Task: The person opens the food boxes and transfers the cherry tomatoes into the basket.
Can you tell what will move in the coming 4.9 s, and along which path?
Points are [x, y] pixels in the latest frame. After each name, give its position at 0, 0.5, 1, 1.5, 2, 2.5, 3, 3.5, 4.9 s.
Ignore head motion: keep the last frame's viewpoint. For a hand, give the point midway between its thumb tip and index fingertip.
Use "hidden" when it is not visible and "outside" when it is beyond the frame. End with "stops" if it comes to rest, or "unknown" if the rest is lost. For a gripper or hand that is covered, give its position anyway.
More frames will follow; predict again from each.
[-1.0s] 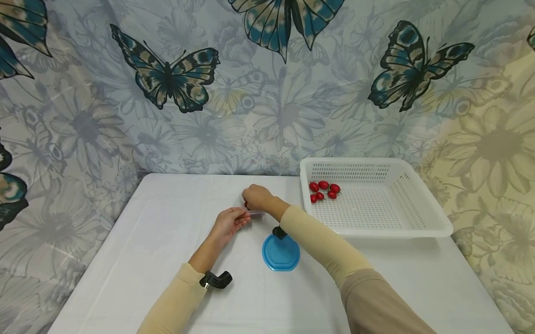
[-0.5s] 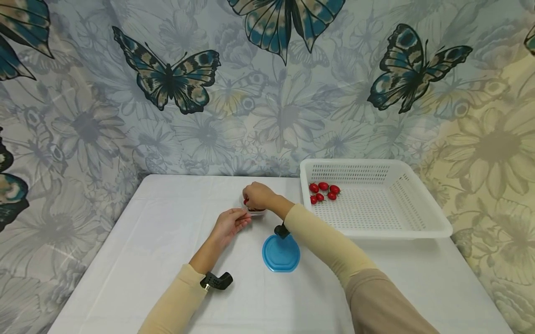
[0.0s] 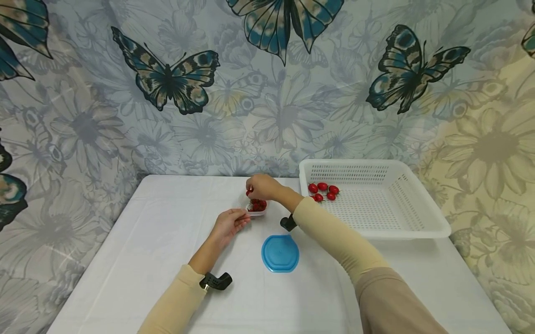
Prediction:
red cherry tomato: [251, 189] [264, 175] [291, 164] [319, 163] [336, 173] [342, 189] [347, 187] stops
right hand: [255, 194] [270, 181] [297, 167] [326, 168] [343, 179] [350, 189] [347, 177] [324, 167] [265, 191]

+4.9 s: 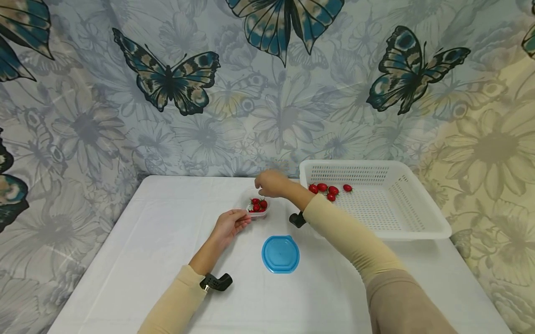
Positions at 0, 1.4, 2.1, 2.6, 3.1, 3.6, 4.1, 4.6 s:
red cherry tomato: [257, 208] hidden hidden [256, 210] [256, 205] [256, 200] [270, 180] [294, 163]
right hand: [265, 192] [260, 207] [259, 208] [262, 206] [260, 208] [262, 200] [277, 186] [302, 169]

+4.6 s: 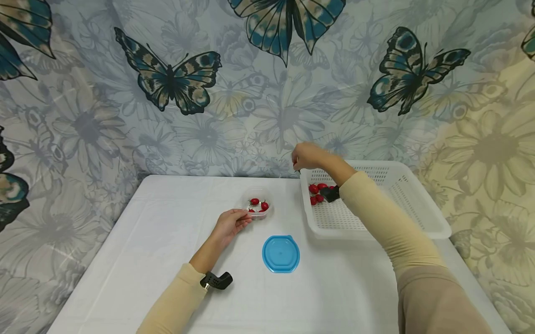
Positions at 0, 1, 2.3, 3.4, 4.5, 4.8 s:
red cherry tomato: [295, 163] [345, 191] [344, 198] stops
right hand: [303, 169] [349, 189] [346, 186] [291, 169] [260, 198] [260, 203]

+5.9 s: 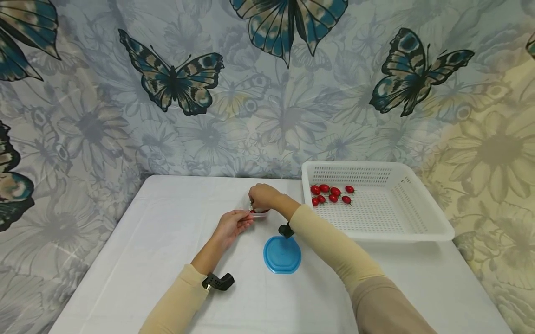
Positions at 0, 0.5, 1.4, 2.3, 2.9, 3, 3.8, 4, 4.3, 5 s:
red cherry tomato: [254, 203] [262, 187] [303, 169] [337, 173] [342, 183] [344, 185] [351, 198] stops
right hand: [260, 205] [269, 194] [308, 175] [343, 179] [355, 189] [356, 192] [357, 196] [358, 192] [354, 183] [329, 170]

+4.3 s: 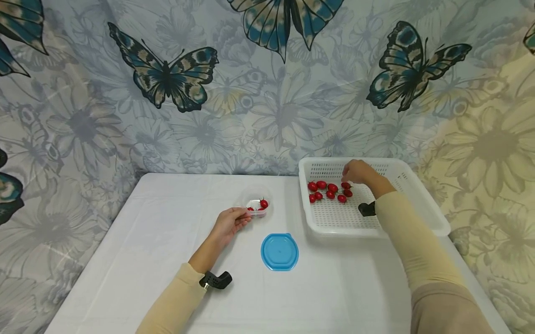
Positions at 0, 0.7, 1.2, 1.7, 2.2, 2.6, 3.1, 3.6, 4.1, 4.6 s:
right hand: [352, 179] [327, 167] [307, 168] [286, 171] [267, 186] [259, 201] [256, 208] stops

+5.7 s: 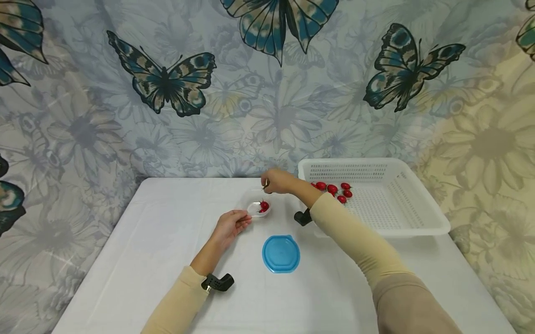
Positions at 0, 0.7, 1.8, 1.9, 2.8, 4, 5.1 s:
red cherry tomato: [266, 185] [306, 169] [330, 199] stops
right hand: [272, 190] [312, 174] [333, 198] [332, 202] [325, 186] [270, 191] [260, 202]

